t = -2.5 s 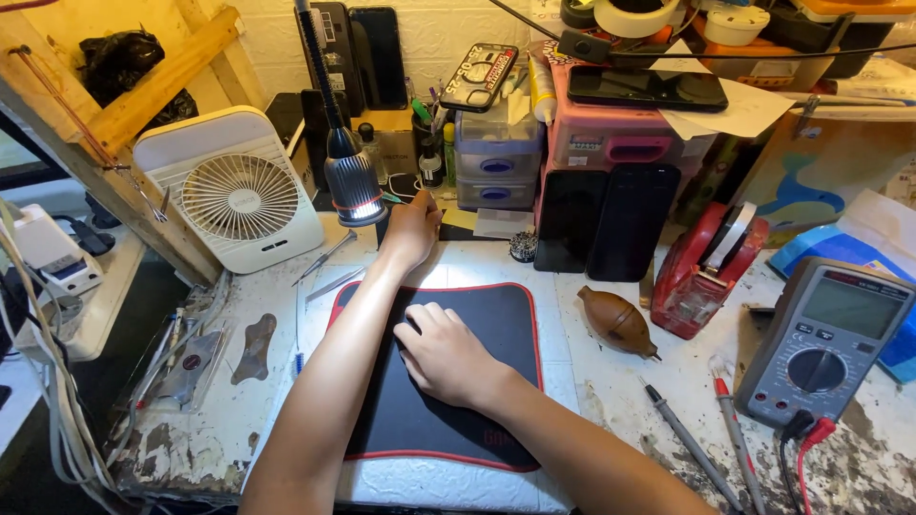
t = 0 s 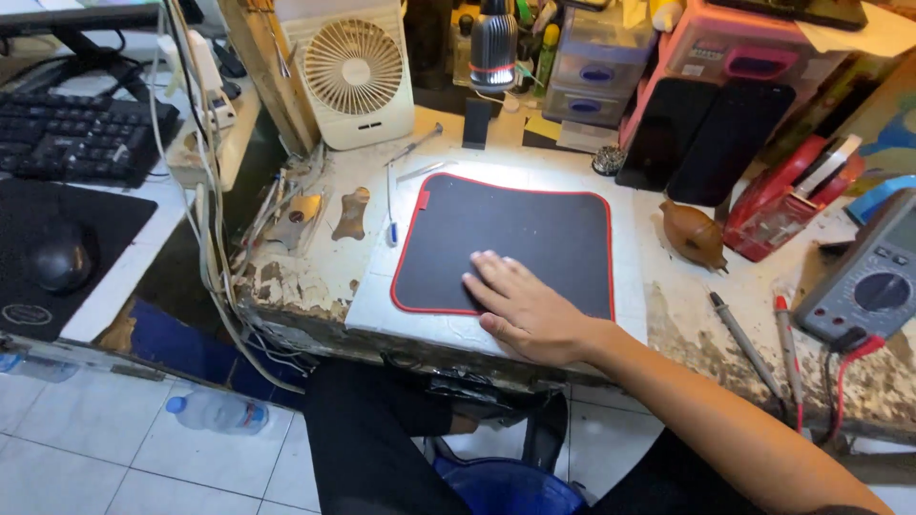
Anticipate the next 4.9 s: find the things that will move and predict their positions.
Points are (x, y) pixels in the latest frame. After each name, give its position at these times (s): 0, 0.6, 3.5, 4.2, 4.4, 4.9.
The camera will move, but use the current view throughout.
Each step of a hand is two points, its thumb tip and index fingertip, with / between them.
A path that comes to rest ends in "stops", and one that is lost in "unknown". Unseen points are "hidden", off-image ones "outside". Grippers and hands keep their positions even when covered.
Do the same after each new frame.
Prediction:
left hand: outside/(544, 463) (448, 356)/(438, 310) (519, 387)/(525, 373) (579, 203)/(577, 207) (573, 201)/(573, 206) (569, 202)/(570, 206)
right hand: (478, 323)/(463, 280) (548, 233)/(558, 207) (586, 367)/(580, 359) outside outside outside

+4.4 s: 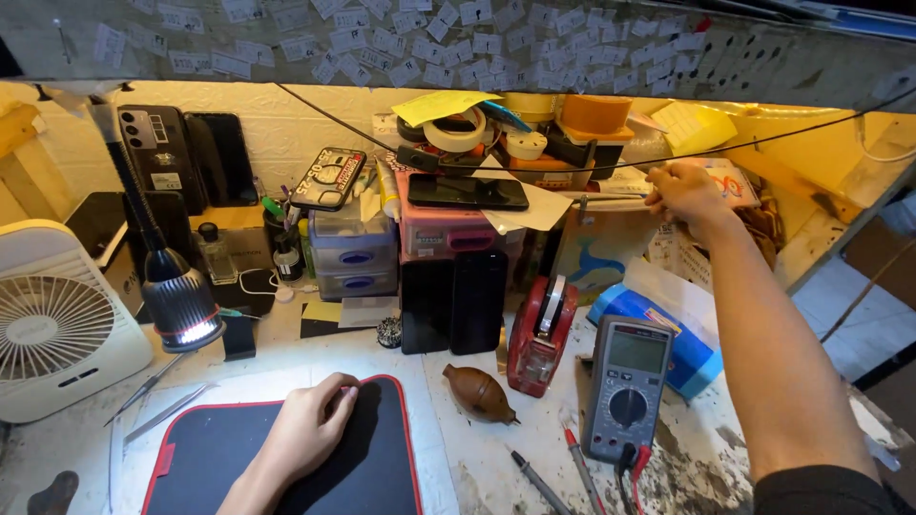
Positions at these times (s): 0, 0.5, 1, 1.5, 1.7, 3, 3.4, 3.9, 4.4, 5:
white and orange tin lid marked iX: hidden hidden hidden hidden hidden (665, 184) (664, 183) (712, 222) (637, 353) (293, 391)
metal tin base holding small phone parts: hidden hidden hidden hidden hidden hidden hidden hidden (634, 365) (295, 396)
left hand: (355, 393)/(359, 393) (353, 391)/(359, 392) (352, 389)/(359, 390) (351, 390)/(359, 390) (352, 391)/(360, 391) (356, 390)/(363, 388) (355, 393)/(362, 389) (353, 398)/(360, 398) (356, 404)/(366, 417) (283, 365)/(283, 347)
right hand: (653, 172)/(646, 187) (622, 124)/(621, 121) (644, 137)/(638, 129) (578, 141)/(616, 137) (589, 141)/(615, 133) (620, 180)/(671, 156) (627, 184)/(670, 171) (686, 229)/(706, 191) (636, 431)/(617, 311) (317, 430)/(325, 351)

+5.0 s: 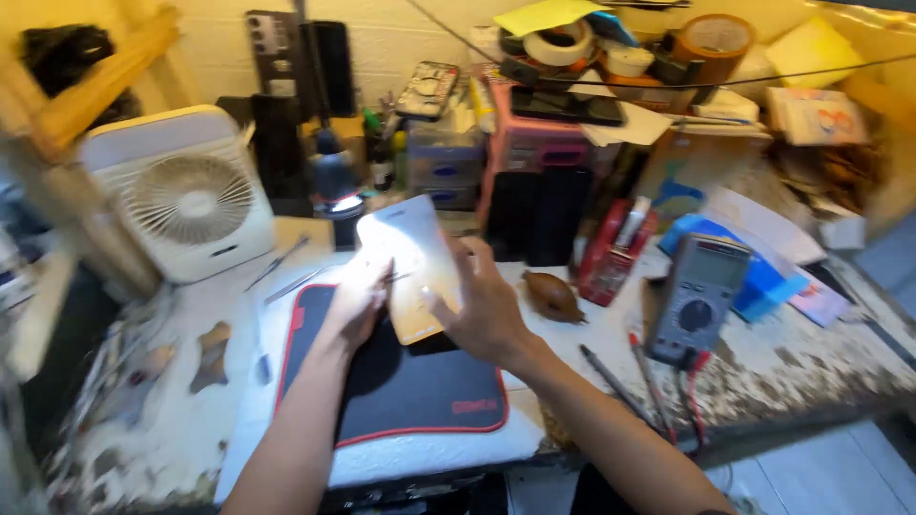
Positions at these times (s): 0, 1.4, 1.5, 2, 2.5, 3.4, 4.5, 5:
white and orange tin lid marked iX: (412, 267) (408, 279) (408, 278) (395, 281) (395, 278) (407, 279) (412, 277) (387, 272)
metal tin base holding small phone parts: (414, 272) (407, 282) (407, 282) (395, 283) (395, 279) (407, 281) (412, 279) (389, 275)
flat white box with orange logo: (817, 300) (841, 253) (863, 235) (861, 148) (813, 178) (789, 175) stops
brown packing tape roll: (711, 46) (711, 46) (711, 46) (711, 46) (711, 46) (704, 35) (675, 39) (675, 39)
left hand: (401, 248)/(396, 236) (391, 248)/(383, 253) (391, 248)/(384, 254) (376, 254)/(367, 268) (377, 259)/(366, 268) (387, 254)/(391, 260) (392, 254)/(400, 251) (360, 243)/(377, 230)
right hand: (437, 295)/(446, 233) (881, 264)/(911, 251) outside (909, 173)/(912, 169) (857, 195)/(859, 199) (702, 52)/(718, 34) (620, 243)/(623, 254) (406, 261)/(388, 285)

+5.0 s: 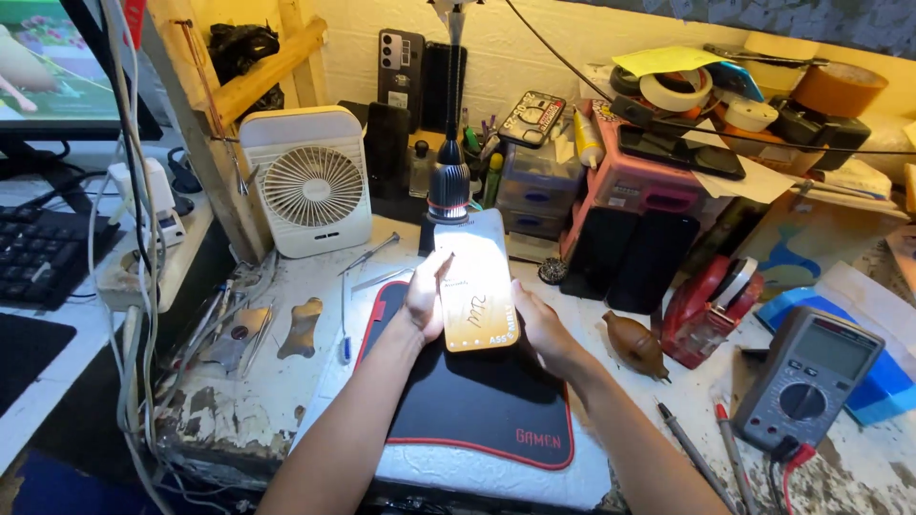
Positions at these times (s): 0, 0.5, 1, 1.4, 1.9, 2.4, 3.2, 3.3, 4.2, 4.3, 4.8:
white and orange tin lid marked iX: (475, 282) (500, 293) (508, 304) (515, 304) (512, 305) (509, 301) (506, 308) stops
metal tin base holding small phone parts: (477, 285) (516, 297) (519, 309) (526, 310) (522, 309) (517, 307) (510, 314) stops
metal tweezers: (378, 279) (378, 279) (378, 279) (378, 279) (378, 279) (378, 279) (378, 279) (378, 279) (398, 266) (400, 265) (413, 257)
left hand: (455, 250)/(471, 241) (500, 261)/(485, 258) (547, 306)/(516, 280) (546, 309)/(517, 287) (541, 307)/(518, 282) (547, 316)/(500, 263) (533, 328)/(489, 271) (530, 329)/(487, 273) (423, 269)/(426, 254) (393, 278)/(397, 267) (400, 264)/(402, 256)
right hand: (500, 274)/(474, 295) (515, 302)/(502, 271) (508, 330)/(494, 295) (516, 331)/(500, 298) (510, 329)/(493, 297) (533, 303)/(513, 277) (545, 293)/(534, 271) (546, 295)/(534, 272) (534, 297)/(531, 291) stops

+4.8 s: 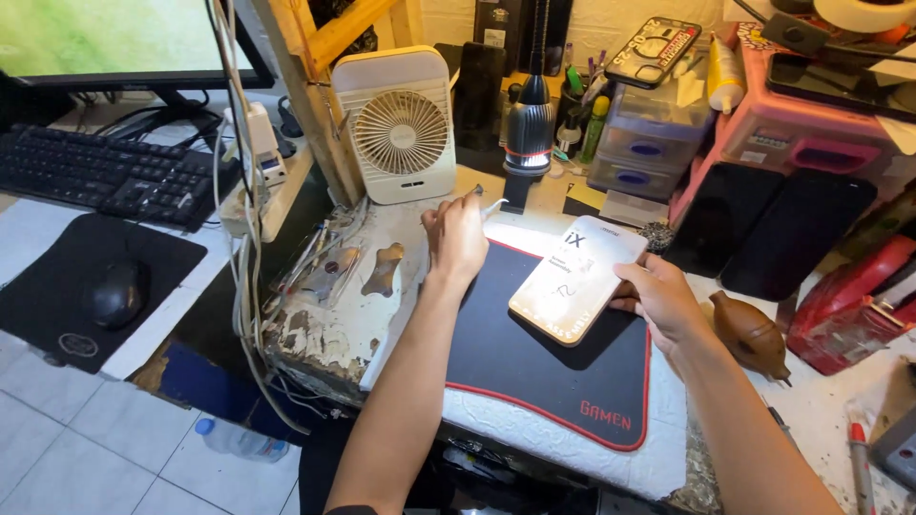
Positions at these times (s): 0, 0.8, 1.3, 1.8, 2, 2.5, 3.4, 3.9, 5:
white and orange tin lid marked iX: (577, 280) (607, 281) (610, 286) (609, 286) (609, 285) (610, 285) (577, 297) (581, 306) (598, 296)
metal tin base holding small phone parts: (577, 285) (603, 284) (605, 287) (605, 287) (605, 288) (605, 286) (573, 299) (576, 308) (571, 308)
metal tweezers: (487, 213) (559, 250) (562, 251) (560, 248) (560, 250) (510, 233) (457, 251) stops
left hand: (474, 220)/(476, 212) (562, 246)/(559, 256) (559, 254)/(557, 266) (563, 251)/(557, 261) (564, 254)/(560, 262) (508, 234)/(503, 235) (544, 228)/(562, 224) (543, 237)/(562, 244) (543, 240)/(566, 244)
right hand: (613, 266)/(611, 262) (644, 244)/(629, 236) (636, 245)/(622, 241) (632, 247)/(616, 246) (633, 246)/(615, 247) (636, 243)/(615, 243) (531, 277)/(595, 206) (535, 276)/(589, 224) (572, 259)/(594, 239)

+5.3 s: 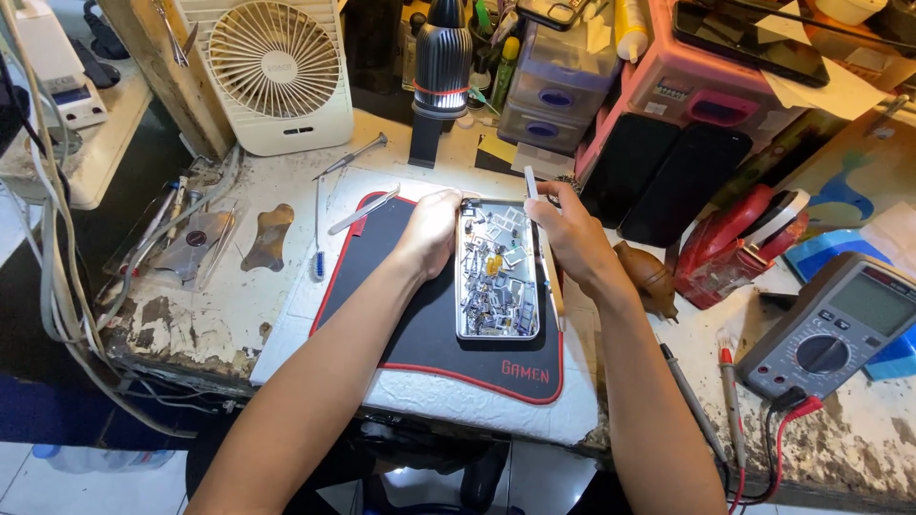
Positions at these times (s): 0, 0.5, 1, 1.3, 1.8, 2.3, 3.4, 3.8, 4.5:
white and orange tin lid marked iX: (545, 250) (570, 244) (577, 240) (577, 239) (603, 217) (597, 227) (596, 217) stops
metal tin base holding small phone parts: (497, 270) (496, 271) (496, 273) (494, 273) (493, 273) (495, 275) (495, 298) stops
left hand: (459, 195)/(475, 198) (462, 189)/(477, 195) (460, 191)/(478, 194) (464, 192)/(482, 193) (464, 194)/(482, 194) (463, 195)/(481, 194) (476, 221)/(483, 222) (488, 245)/(490, 241) (495, 246)/(501, 236)
right hand: (523, 207)/(527, 191) (552, 194)/(542, 193) (565, 187)/(551, 188) (567, 184)/(550, 182) (634, 165)/(565, 160) (617, 169)/(541, 172) (632, 160)/(558, 157) (632, 162)/(562, 153) (633, 162)/(566, 149)

